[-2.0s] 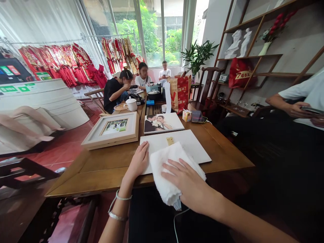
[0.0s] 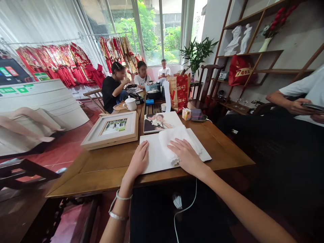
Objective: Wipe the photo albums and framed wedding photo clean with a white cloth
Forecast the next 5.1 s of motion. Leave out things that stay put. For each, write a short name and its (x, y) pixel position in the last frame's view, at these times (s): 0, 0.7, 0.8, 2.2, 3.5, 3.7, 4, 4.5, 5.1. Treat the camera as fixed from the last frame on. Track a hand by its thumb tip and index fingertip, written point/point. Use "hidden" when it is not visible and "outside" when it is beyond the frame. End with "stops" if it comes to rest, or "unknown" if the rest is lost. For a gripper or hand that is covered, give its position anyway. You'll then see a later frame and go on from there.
folded white cloth: (179, 144) (187, 147) (187, 142) (193, 136) (197, 136) (202, 146) (204, 150) (195, 138) (196, 142)
right hand: (183, 158)/(168, 147) (181, 161)/(173, 146) (180, 154)/(173, 140) (185, 146)/(181, 135) (190, 145)/(185, 135) (201, 160)/(188, 145) (206, 166)/(190, 150) (188, 149)/(183, 137) (192, 155)/(183, 141)

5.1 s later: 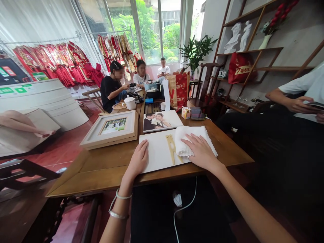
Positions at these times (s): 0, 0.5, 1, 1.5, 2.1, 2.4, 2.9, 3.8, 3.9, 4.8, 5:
folded white cloth: (195, 141) (196, 145) (195, 143) (196, 148) (191, 140) (192, 144) (192, 145) (190, 142) stops
right hand: (191, 154)/(182, 140) (194, 159)/(182, 144) (191, 156)/(182, 142) (194, 163)/(183, 147) (186, 153)/(178, 140) (187, 158)/(178, 143) (186, 159)/(179, 144) (183, 157)/(177, 142) stops

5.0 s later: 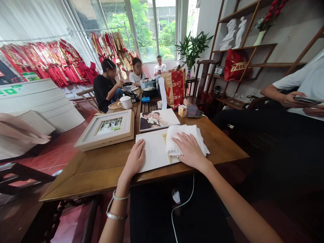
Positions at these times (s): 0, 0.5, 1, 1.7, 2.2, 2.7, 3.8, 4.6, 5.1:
folded white cloth: (186, 140) (186, 140) (188, 144) (182, 135) (184, 151) (173, 137) (161, 147) (158, 137) (165, 156)
right hand: (179, 154)/(173, 140) (179, 155)/(173, 139) (183, 159)/(174, 143) (176, 146)/(169, 135) (187, 168)/(169, 152) (169, 150)/(160, 139) (156, 163)/(148, 149) (151, 150)/(146, 140) (166, 176)/(151, 162)

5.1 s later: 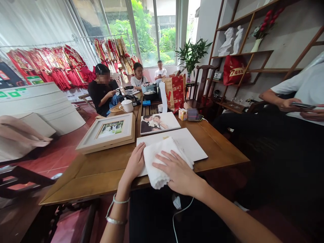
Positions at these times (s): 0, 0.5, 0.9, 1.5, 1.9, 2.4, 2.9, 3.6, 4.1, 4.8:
folded white cloth: (166, 160) (165, 140) (168, 161) (169, 139) (174, 158) (170, 142) (173, 147) (177, 142) (183, 141) (190, 147)
right hand: (167, 180)/(152, 165) (162, 154)/(153, 143) (175, 181)/(156, 167) (168, 151)/(158, 140) (183, 178)/(162, 163) (174, 154)/(161, 143) (176, 161)/(161, 148) (181, 157)/(167, 143) (181, 155)/(171, 141) (190, 161)/(176, 146)

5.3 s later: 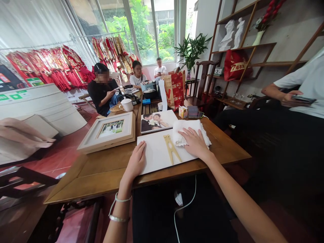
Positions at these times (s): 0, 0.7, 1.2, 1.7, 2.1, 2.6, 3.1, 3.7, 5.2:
folded white cloth: (191, 133) (196, 143) (191, 135) (191, 143) (191, 142) (189, 137) (190, 141) (188, 136) (187, 139)
right hand: (186, 144)/(179, 133) (193, 157)/(182, 142) (185, 146)/(179, 134) (187, 156)/(178, 142) (188, 156)/(178, 141) (183, 148)/(177, 137) (186, 154)/(177, 141) (182, 147)/(176, 135) (183, 151)/(175, 139)

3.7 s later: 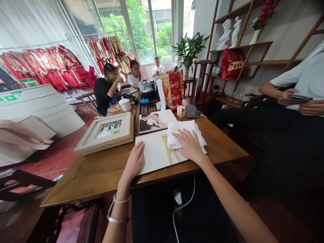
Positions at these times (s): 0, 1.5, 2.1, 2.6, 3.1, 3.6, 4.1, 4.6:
folded white cloth: (186, 135) (185, 138) (184, 138) (187, 146) (183, 140) (183, 145) (182, 149) (181, 148)
right hand: (180, 146)/(174, 135) (181, 151)/(173, 138) (180, 151)/(173, 139) (185, 162)/(173, 146) (178, 153)/(169, 140) (177, 159)/(168, 145) (178, 164)/(168, 149) (175, 161)/(165, 148)

